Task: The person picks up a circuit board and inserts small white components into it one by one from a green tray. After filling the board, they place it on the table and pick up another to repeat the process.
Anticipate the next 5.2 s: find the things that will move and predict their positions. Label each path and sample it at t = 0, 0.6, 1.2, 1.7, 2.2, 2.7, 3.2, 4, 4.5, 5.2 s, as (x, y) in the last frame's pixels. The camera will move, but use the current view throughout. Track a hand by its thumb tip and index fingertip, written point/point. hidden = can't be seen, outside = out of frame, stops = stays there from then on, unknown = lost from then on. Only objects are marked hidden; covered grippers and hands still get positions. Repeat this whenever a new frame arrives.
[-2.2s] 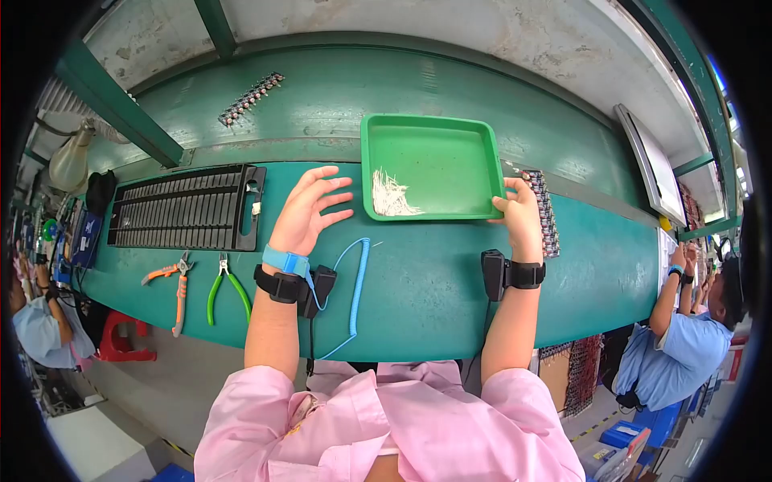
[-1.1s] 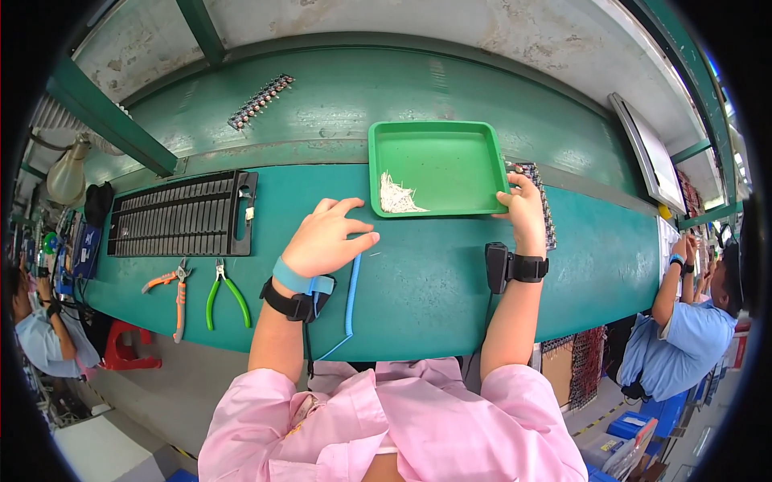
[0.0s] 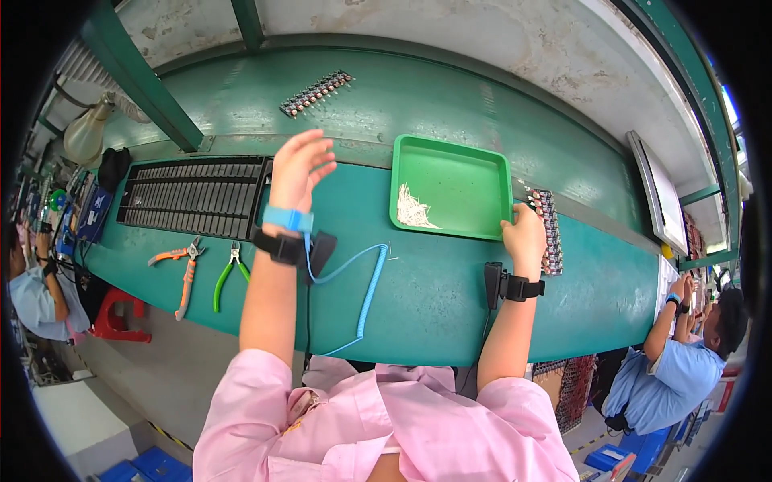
long circuit board strip: (316, 94) (329, 90) (328, 88) (364, 137) (362, 143) (364, 154) (351, 149) (359, 208) (372, 238) (366, 245)
left hand: (320, 138)/(321, 129) (305, 112)/(285, 105) (305, 91)/(295, 85) (308, 158)/(304, 147) (311, 157)/(310, 149) (308, 153)/(311, 150) (295, 151)/(297, 148) (323, 161)/(326, 163) (354, 178)/(355, 184) (363, 183)/(358, 196)
right hand: (507, 222)/(517, 208) (402, 254)/(408, 247) (390, 255)/(394, 252) (390, 257)/(393, 254) (410, 226)/(412, 219) (402, 266)/(402, 261) (419, 213)/(419, 209) (416, 212)/(412, 208) (431, 229)/(431, 221) (430, 255)/(426, 249)

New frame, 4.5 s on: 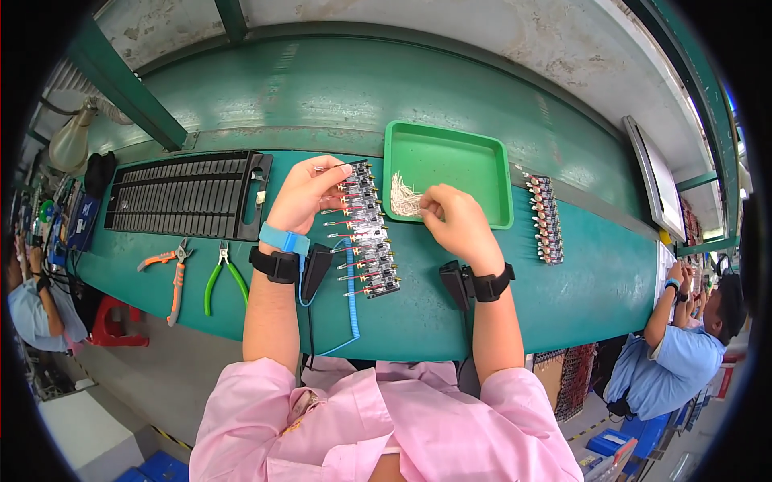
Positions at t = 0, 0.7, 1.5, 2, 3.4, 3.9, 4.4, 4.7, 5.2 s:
long circuit board strip: (368, 229) (361, 238) (368, 243) (371, 243) (376, 254) stops
left hand: (347, 167)/(348, 173) (357, 172)/(352, 185) (366, 179)/(361, 191) (366, 180)/(361, 191) (378, 191)/(373, 203) stops
right hand: (429, 217)/(428, 209) (429, 245)/(424, 239) (416, 224)/(408, 221) (418, 228)/(410, 224) (414, 213)/(416, 211) (415, 204)/(418, 202) unknown

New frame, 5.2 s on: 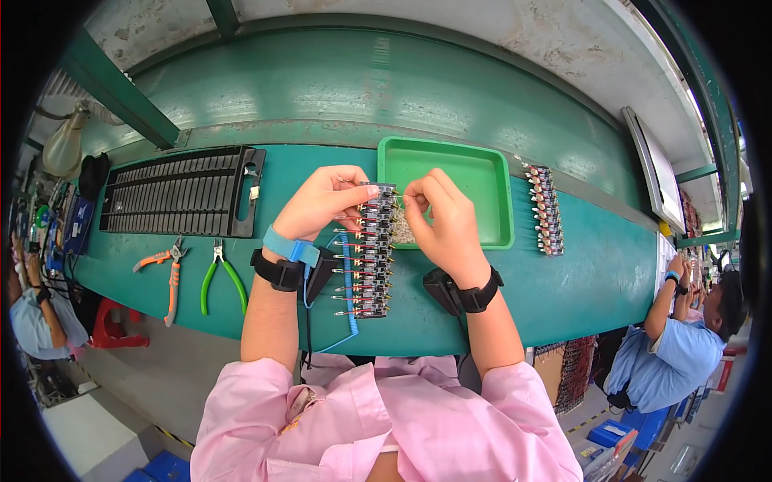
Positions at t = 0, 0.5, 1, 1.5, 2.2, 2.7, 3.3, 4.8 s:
long circuit board strip: (374, 249) (372, 261) (362, 237) (368, 243) (372, 247) (372, 247) (374, 248) (370, 243)
left hand: (378, 187)/(368, 198) (380, 196)/(374, 205) (355, 169)/(350, 180) (363, 176)/(357, 187) (371, 181)/(364, 193) (373, 182)/(366, 194) (372, 182)/(366, 193) (366, 178)/(360, 188)
right hand: (412, 197)/(415, 196) (412, 199)/(414, 196) (411, 221)/(409, 213) (411, 211)/(410, 207) (407, 204)/(408, 202) (406, 204)/(407, 203) (408, 203)/(410, 201) (413, 223)/(408, 220)

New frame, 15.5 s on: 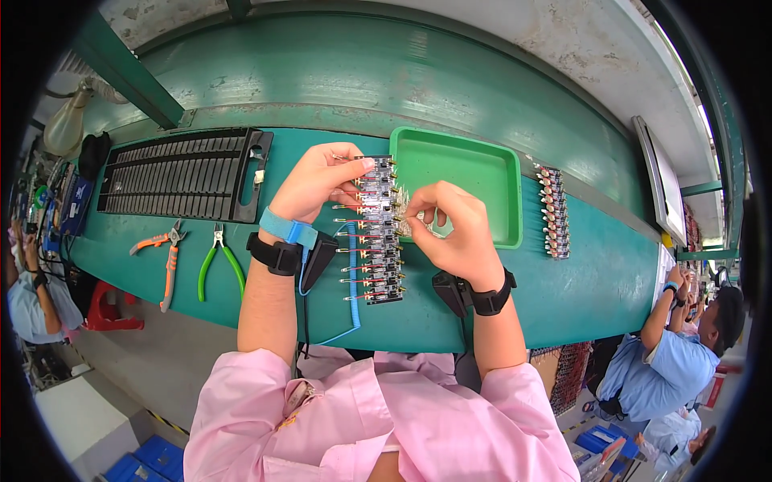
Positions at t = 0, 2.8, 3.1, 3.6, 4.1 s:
right hand: (416, 218)/(417, 211) (415, 213)/(418, 208) (425, 208)/(431, 198) (418, 225)/(418, 218) (419, 224)/(413, 218)

